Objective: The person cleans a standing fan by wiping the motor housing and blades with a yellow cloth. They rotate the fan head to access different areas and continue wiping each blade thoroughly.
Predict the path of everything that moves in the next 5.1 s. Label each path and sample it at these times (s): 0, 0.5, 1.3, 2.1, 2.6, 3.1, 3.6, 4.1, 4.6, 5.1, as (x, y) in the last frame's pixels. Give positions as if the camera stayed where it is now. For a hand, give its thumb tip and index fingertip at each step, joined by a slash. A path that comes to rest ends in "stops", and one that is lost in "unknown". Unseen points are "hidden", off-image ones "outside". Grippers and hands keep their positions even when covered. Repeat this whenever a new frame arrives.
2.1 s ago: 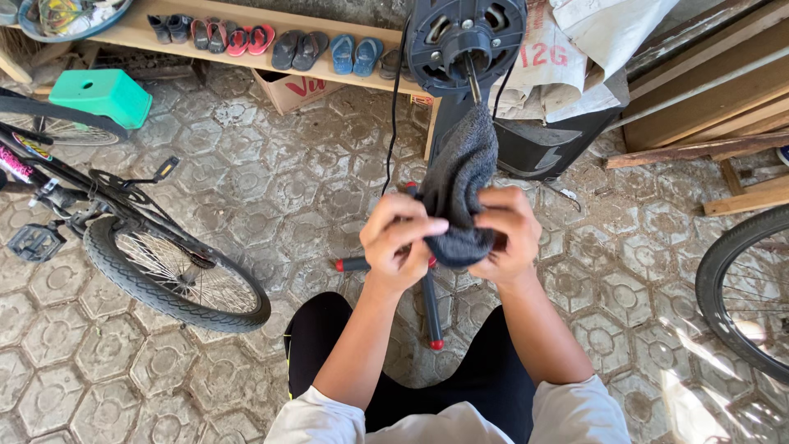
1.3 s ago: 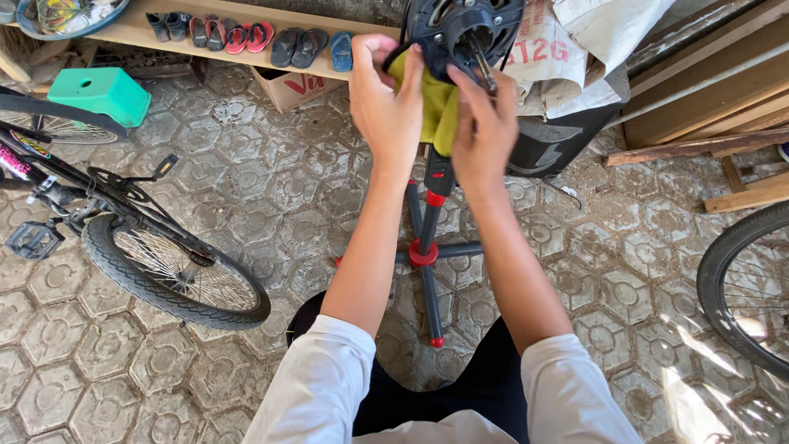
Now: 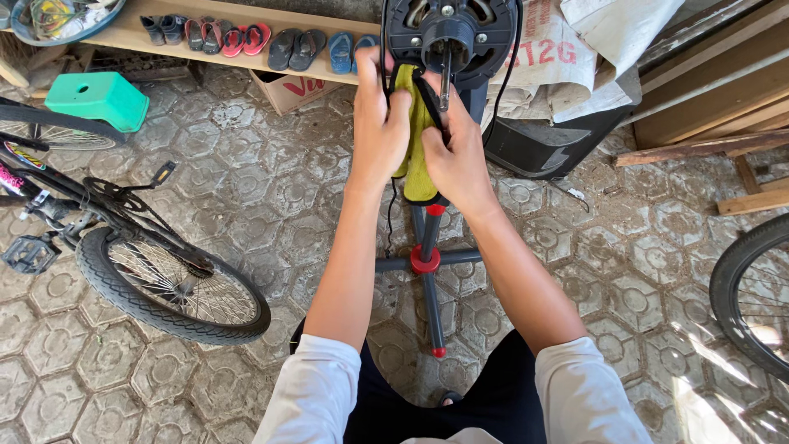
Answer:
yellow and gray cloth: (419, 133) (395, 130) (415, 143) (483, 208) (468, 187) (447, 136) (448, 131) (455, 156) (485, 127) (476, 142)
dark gray standing fan: (446, 62) (435, 70) (450, 79) (468, 92) (468, 92) (468, 92) (468, 92) (468, 92) (481, 90) (485, 74)
left hand: (398, 86)/(387, 66) (382, 63)/(378, 50) (407, 59)/(393, 64) (403, 133)/(386, 133) (465, 181)/(453, 168) (437, 126)/(427, 130) (436, 127)/(428, 130) (443, 133)/(435, 135) (460, 112)/(428, 90) (458, 88)/(432, 75)
right hand: (429, 127)/(426, 76) (421, 142)/(416, 75) (431, 136)/(428, 79) (495, 190)/(492, 172) (489, 157)/(493, 149) (455, 91)/(449, 71) (463, 87)/(466, 73) (467, 127)/(474, 117) (517, 91)/(563, 46) (493, 60)/(533, 20)

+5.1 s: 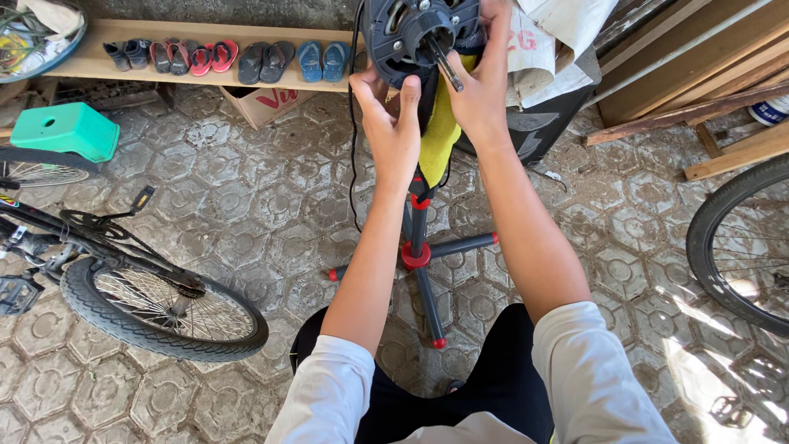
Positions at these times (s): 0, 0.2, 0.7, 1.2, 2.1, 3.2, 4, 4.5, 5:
yellow and gray cloth: (440, 130) (438, 139) (444, 147) (459, 148) (453, 119) (462, 138) (419, 183) (406, 106) (401, 111)
dark gray standing fan: (422, 62) (415, 56) (423, 60) (428, 64) (426, 61) (410, 57) (425, 81) (420, 55) (416, 44)
left hand: (412, 78)/(386, 68) (406, 76)/(384, 71) (417, 91)/(393, 86) (420, 92)/(394, 88) (419, 84)/(396, 82) (401, 88)/(380, 85) (406, 185)/(400, 172) (368, 98)/(349, 72) (369, 78)/(361, 66)
right hand: (445, 45)/(478, 0) (455, 47)/(479, 11) (471, 58)/(484, 28) (475, 64)/(499, 48) (468, 55)/(493, 46) (490, 66)/(497, 68) (472, 177)/(478, 166) (428, 124)/(434, 101) (438, 74)/(447, 69)

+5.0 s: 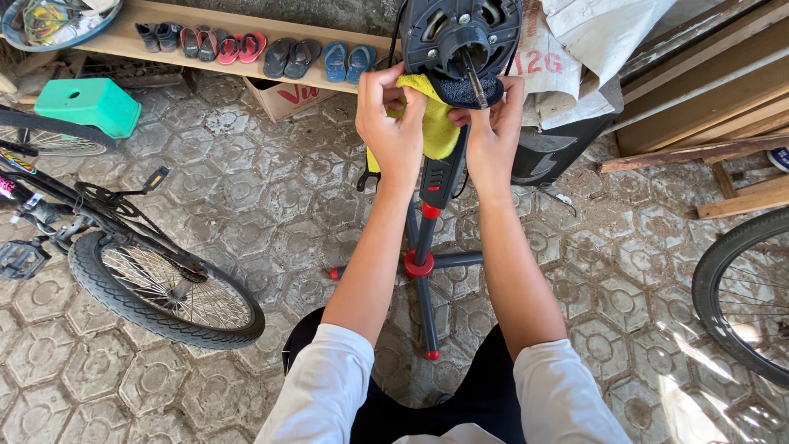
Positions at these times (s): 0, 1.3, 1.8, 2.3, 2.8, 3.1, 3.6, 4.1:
yellow and gray cloth: (434, 121) (450, 129) (460, 156) (459, 188) outside outside outside outside
dark gray standing fan: (459, 59) (455, 66) (453, 74) (453, 74) (436, 73) (426, 70) outside outside
left hand: (409, 86)/(403, 73) (421, 113)/(406, 109) (437, 151)/(423, 150) (451, 141)/(444, 130) (430, 90)/(370, 51) (423, 82)/(360, 44) (466, 38)/outside outside
right hand: (475, 91)/(485, 87) (506, 77)/(491, 87) (499, 118)/(508, 110) (468, 137)/(478, 114) outside (401, 21)/outside outside outside

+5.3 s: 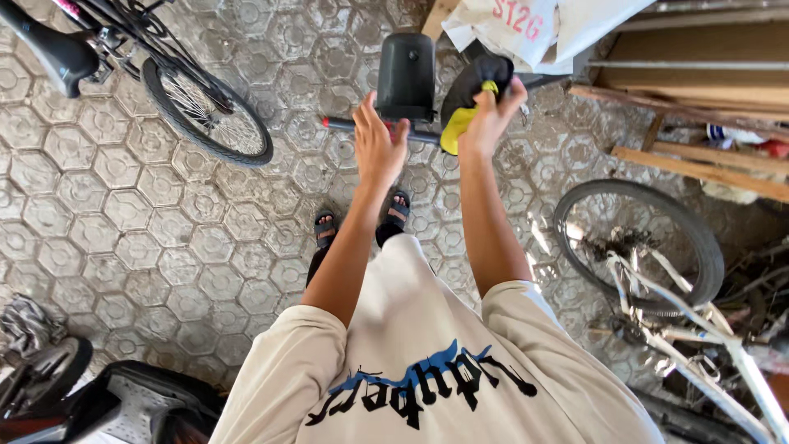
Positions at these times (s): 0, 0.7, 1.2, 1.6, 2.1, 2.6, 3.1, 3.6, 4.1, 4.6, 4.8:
yellow and gray cloth: (472, 101) (423, 62) (452, 77) (437, 105) (436, 82) (459, 89) (442, 82) (418, 84) (454, 74) (401, 105) (414, 71)
dark gray standing fan: (406, 84) (416, 112) (423, 94) (430, 86) (425, 89) (423, 98) (421, 94) (425, 96) (422, 94) (426, 67) (411, 69)
left hand: (403, 119)/(373, 95) (421, 123)/(387, 110) (418, 128)/(389, 106) (417, 127)/(390, 104) (420, 127)/(391, 108) (419, 125)/(390, 106) (421, 125)/(392, 108) (423, 129)/(394, 109) (407, 128)/(388, 115) (363, 148)/(351, 135) (357, 151)/(349, 136)
right hand: (484, 87)/(503, 66) (384, 94)/(403, 87) (465, 48)/(444, 45) (439, 123)/(430, 98) (397, 92)/(400, 79) (456, 82)/(451, 56) (454, 118)/(435, 95) (444, 74)/(427, 63) (465, 28)/(462, 28) (395, 82)/(406, 89) (438, 55)/(436, 51)

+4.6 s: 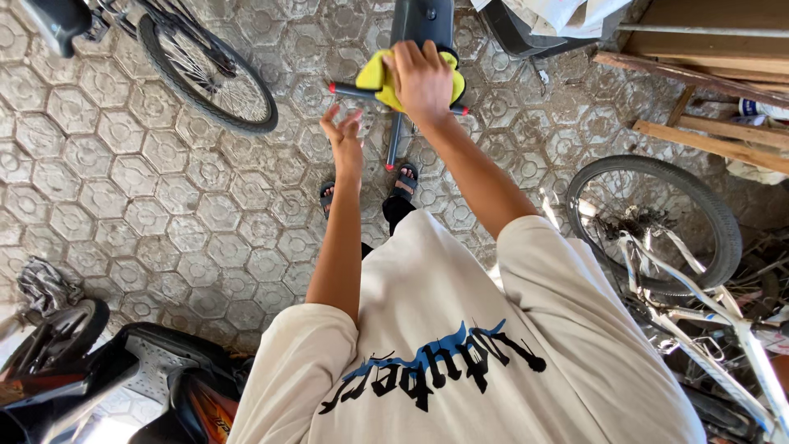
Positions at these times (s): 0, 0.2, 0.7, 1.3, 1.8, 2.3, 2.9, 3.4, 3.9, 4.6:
yellow and gray cloth: (392, 79) (408, 39) (387, 73) (365, 164) (402, 87) (409, 85) (400, 103) (406, 100) (390, 101) (401, 97)
dark gray standing fan: (422, 35) (405, 36) (405, 36) (405, 36) (405, 36) (402, 47) (407, 54) (411, 54) (418, 42) (418, 42)
left hand: (353, 125)/(339, 110) (346, 127)/(337, 111) (332, 120)/(329, 103) (376, 147)/(363, 119) (384, 84)/(371, 82) (397, 87)/(391, 82) (388, 99)/(389, 86) (399, 92)/(399, 89) (368, 98)/(367, 98) (393, 90)/(397, 93)
right hand: (385, 52)/(398, 61) (434, 21)/(433, 15) (410, 92)/(393, 78) (378, 150)/(382, 145) (397, 85)/(421, 72) (406, 80)/(409, 81) (390, 114)/(411, 105) (413, 109)/(413, 105) (408, 105)/(414, 96) (397, 108)/(402, 96)

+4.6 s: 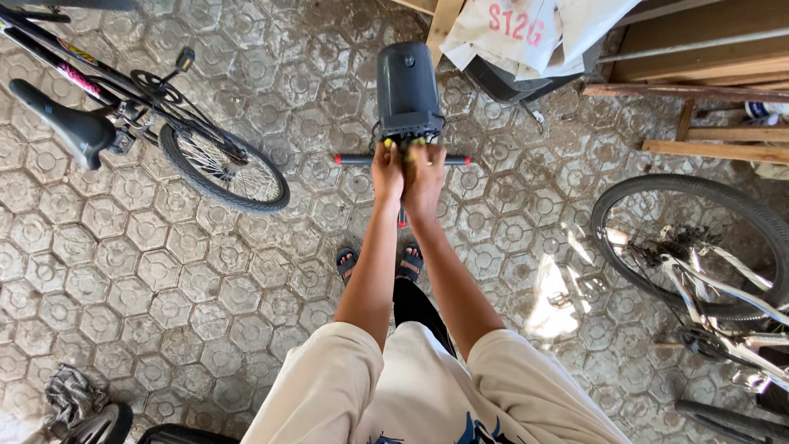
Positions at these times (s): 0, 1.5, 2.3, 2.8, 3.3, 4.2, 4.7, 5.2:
yellow and gray cloth: (407, 149) outside outside outside outside outside outside outside
left hand: (396, 144)/(399, 147) outside outside outside outside outside outside outside
right hand: (407, 159)/(410, 148) outside outside outside outside outside outside outside

